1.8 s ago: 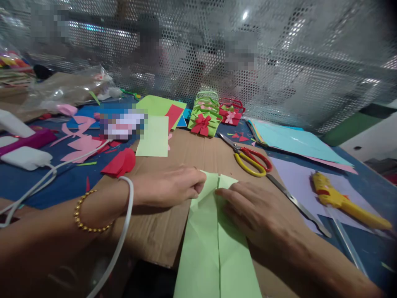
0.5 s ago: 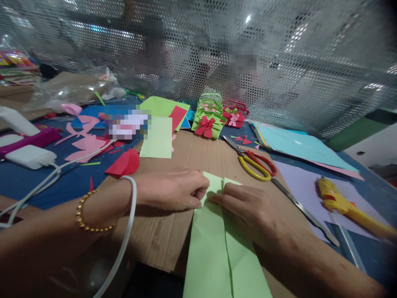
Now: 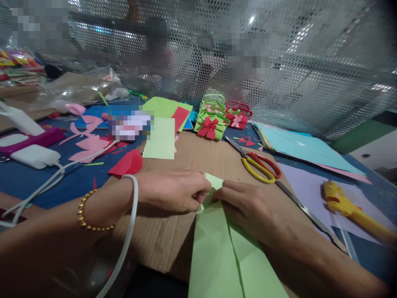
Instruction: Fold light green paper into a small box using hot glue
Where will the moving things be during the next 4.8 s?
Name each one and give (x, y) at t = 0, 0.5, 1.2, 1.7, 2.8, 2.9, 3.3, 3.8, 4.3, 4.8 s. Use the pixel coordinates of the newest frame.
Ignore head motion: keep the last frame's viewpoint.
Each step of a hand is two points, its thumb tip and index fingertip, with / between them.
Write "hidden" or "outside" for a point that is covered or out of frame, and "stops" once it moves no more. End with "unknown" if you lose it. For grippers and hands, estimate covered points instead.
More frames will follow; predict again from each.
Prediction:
folded light green paper: (228, 242) (229, 237) (228, 238) (227, 236) (221, 256) (224, 253) (224, 248) stops
left hand: (195, 204)/(196, 205) (195, 206)/(197, 206) (195, 204)/(197, 208) (205, 189)/(211, 197) (216, 226)/(208, 209) (212, 230)/(207, 210) (209, 227)/(209, 207) (210, 227)/(207, 207) (216, 238)/(212, 208) (217, 245)/(212, 204)
right hand: (227, 200)/(215, 207) (231, 201)/(217, 203) (225, 201)/(216, 194) (229, 203)/(224, 197) outside outside outside outside outside outside

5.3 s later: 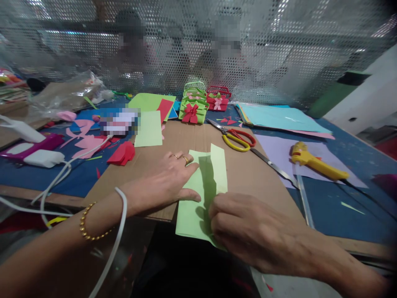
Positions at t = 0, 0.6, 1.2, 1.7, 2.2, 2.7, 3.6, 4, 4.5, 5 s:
folded light green paper: (205, 195) (205, 195) (204, 195) (202, 195) (202, 193) (203, 192) (204, 194) (205, 193) (211, 187) (210, 190)
left hand: (201, 198)/(196, 172) (201, 198)/(195, 172) (201, 199)/(196, 172) (200, 196)/(196, 171) (200, 196)/(195, 172) (199, 196)/(195, 171) (199, 196)/(198, 171) (195, 218)/(194, 199) (176, 207)/(188, 206) (175, 218)/(189, 210)
right hand: (218, 235)/(224, 245) (218, 232)/(226, 244) (219, 234)/(225, 244) (217, 237)/(221, 244) (216, 237)/(215, 242) (219, 237)/(215, 245) (218, 242)/(220, 248) (217, 232)/(211, 237) unknown

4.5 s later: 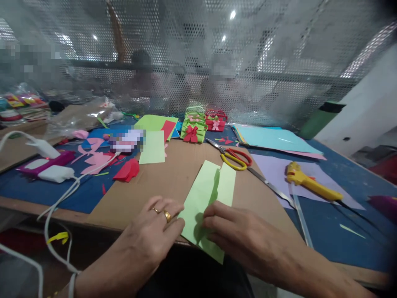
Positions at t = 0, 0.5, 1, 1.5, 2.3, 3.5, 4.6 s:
folded light green paper: (210, 205) (209, 208) (208, 206) (207, 210) (207, 222) (200, 237) (207, 244)
left hand: (176, 225)/(188, 224) (175, 236)/(189, 229) (201, 252)/(215, 273) (204, 255)/(213, 266) (191, 249)/(195, 269) (185, 257)/(185, 246) (182, 252)/(182, 261)

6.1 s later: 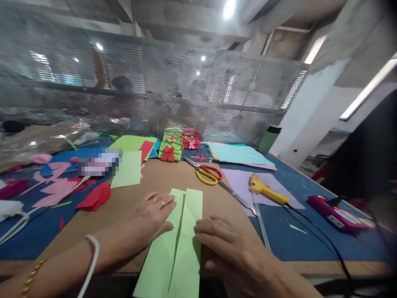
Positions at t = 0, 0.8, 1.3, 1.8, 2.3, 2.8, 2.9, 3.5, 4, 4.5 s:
folded light green paper: (177, 242) (181, 233) (182, 235) (174, 236) (173, 233) (175, 226) stops
yellow hot glue gun: (264, 190) (262, 187) (252, 167) (217, 194) (212, 195) (204, 192) (203, 192) (207, 191) stops
left hand: (172, 217)/(180, 206) (183, 227)/(174, 208) (181, 222)/(176, 209) (177, 220)/(176, 212) (169, 208)/(165, 212) (164, 204)/(161, 205) stops
right hand: (208, 268)/(196, 252) (264, 192)/(267, 192) (252, 177)/(250, 182) (218, 211)/(211, 194) (211, 206)/(205, 202) unknown

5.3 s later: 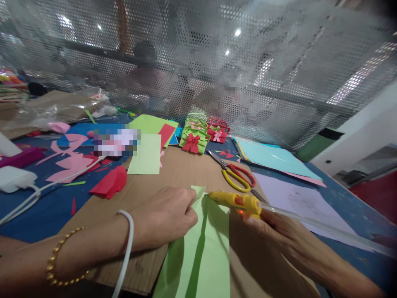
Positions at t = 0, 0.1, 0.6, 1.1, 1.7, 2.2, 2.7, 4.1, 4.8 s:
yellow hot glue gun: (239, 203) (241, 204) (251, 201) (278, 205) (283, 206) (272, 208) (248, 207) stops
left hand: (185, 211)/(182, 215) (185, 210)/(183, 215) (189, 209)/(184, 215) (196, 209)/(205, 202) (207, 220)/(202, 221) (234, 272)/(216, 224) (221, 264)/(210, 231) (218, 259)/(211, 230) (218, 258)/(212, 229)
right hand: (243, 218)/(233, 214) (244, 219)/(235, 219) (257, 218)/(251, 226) (282, 222)/(284, 246) (288, 227)/(282, 243) (273, 228)/(273, 243) (253, 221)/(255, 234) (253, 223)/(245, 226) (253, 221)/(247, 227)

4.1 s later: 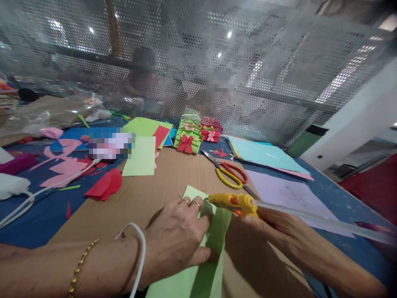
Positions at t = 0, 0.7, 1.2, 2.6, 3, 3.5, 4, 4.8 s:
folded light green paper: (195, 246) (195, 247) (195, 246) (196, 248) (195, 244) (194, 243) (192, 249) (192, 255)
yellow hot glue gun: (237, 203) (238, 201) (239, 202) (300, 202) (298, 206) stops
left hand: (211, 252)/(204, 226) (211, 251)/(205, 225) (211, 251)/(204, 226) (187, 219)/(196, 230) (192, 221)/(193, 230) (188, 222)/(193, 229) (178, 195)/(189, 201) (176, 205)/(190, 207)
right hand: (241, 215)/(235, 219) (241, 213)/(238, 220) (241, 215)/(234, 216) (304, 211)/(295, 201) (285, 218)/(267, 201) (222, 221)/(212, 219) (219, 219)/(212, 218) (225, 264)/(206, 245)

